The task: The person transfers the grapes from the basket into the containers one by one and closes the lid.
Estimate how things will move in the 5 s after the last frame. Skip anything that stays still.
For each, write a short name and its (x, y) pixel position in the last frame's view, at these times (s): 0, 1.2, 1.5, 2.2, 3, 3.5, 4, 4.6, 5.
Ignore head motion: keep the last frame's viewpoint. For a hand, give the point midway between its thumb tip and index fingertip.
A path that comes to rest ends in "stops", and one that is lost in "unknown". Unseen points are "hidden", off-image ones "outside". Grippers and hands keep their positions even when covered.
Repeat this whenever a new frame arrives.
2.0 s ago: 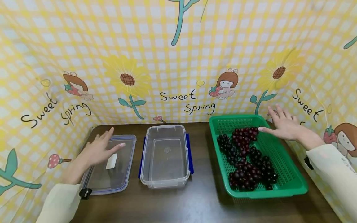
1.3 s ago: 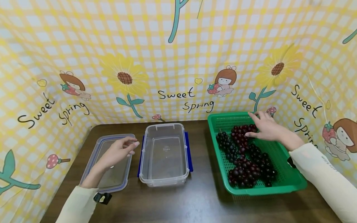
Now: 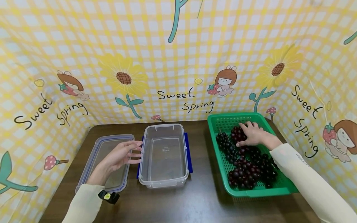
red grape bunch: (239, 136) (238, 136) (239, 135) (241, 130) (234, 126) (222, 125) (208, 124) (184, 125) (171, 128)
right hand: (230, 133) (233, 136) (234, 133) (234, 129) (225, 127) (213, 125) (198, 124) (177, 126) (164, 130)

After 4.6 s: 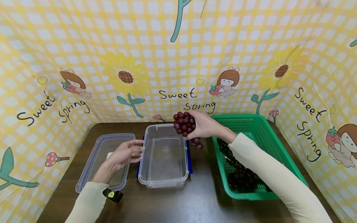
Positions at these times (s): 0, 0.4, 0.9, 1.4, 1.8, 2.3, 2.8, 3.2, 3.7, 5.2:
red grape bunch: (185, 126) (172, 128) (160, 134) (156, 137) (157, 141) (157, 144) (157, 144) (162, 144) stops
right hand: (178, 126) (165, 130) (156, 135) (152, 137) (155, 141) (154, 142) (154, 142) (151, 140) (158, 131) (215, 133)

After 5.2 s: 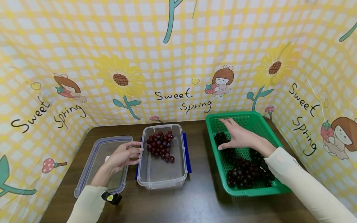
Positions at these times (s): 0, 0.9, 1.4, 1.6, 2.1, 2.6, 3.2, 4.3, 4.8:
black grape bunch: (223, 142) (223, 142) (223, 143) (223, 144) (223, 143) (224, 139) (226, 130) (197, 136) (178, 143)
right hand: (211, 132) (217, 140) (213, 142) (213, 142) (218, 145) (219, 138) (218, 129) (188, 135) (170, 142)

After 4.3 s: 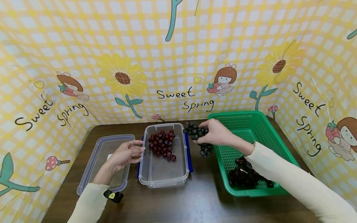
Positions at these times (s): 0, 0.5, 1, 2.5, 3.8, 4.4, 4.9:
black grape bunch: (199, 136) (180, 143) (165, 147) (153, 166) (156, 167) stops
right hand: (190, 134) (171, 141) (157, 143) (142, 164) (151, 156) (165, 143) (199, 134)

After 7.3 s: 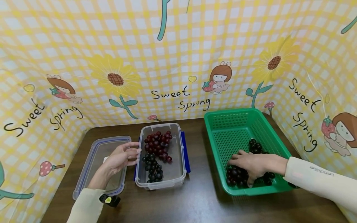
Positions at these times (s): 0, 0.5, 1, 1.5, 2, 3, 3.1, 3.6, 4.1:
dark purple grape bunch: (238, 174) (238, 175) (237, 174) (235, 174) (234, 174) (233, 170) (233, 168) (234, 163) (227, 151)
right hand: (231, 176) (231, 174) (231, 173) (232, 171) (229, 172) (229, 170) (230, 168) (231, 161) (221, 152)

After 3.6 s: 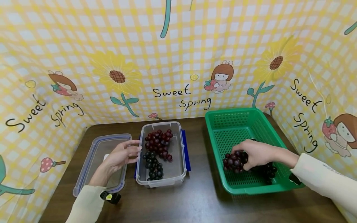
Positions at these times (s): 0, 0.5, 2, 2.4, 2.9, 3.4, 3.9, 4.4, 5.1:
dark purple grape bunch: (237, 162) (232, 148) (178, 134) (175, 131) (172, 135) (170, 139) (171, 139) (170, 140) (171, 152)
right hand: (231, 160) (222, 151) (167, 132) (164, 129) (162, 132) (162, 136) (163, 134) (163, 137) (171, 132)

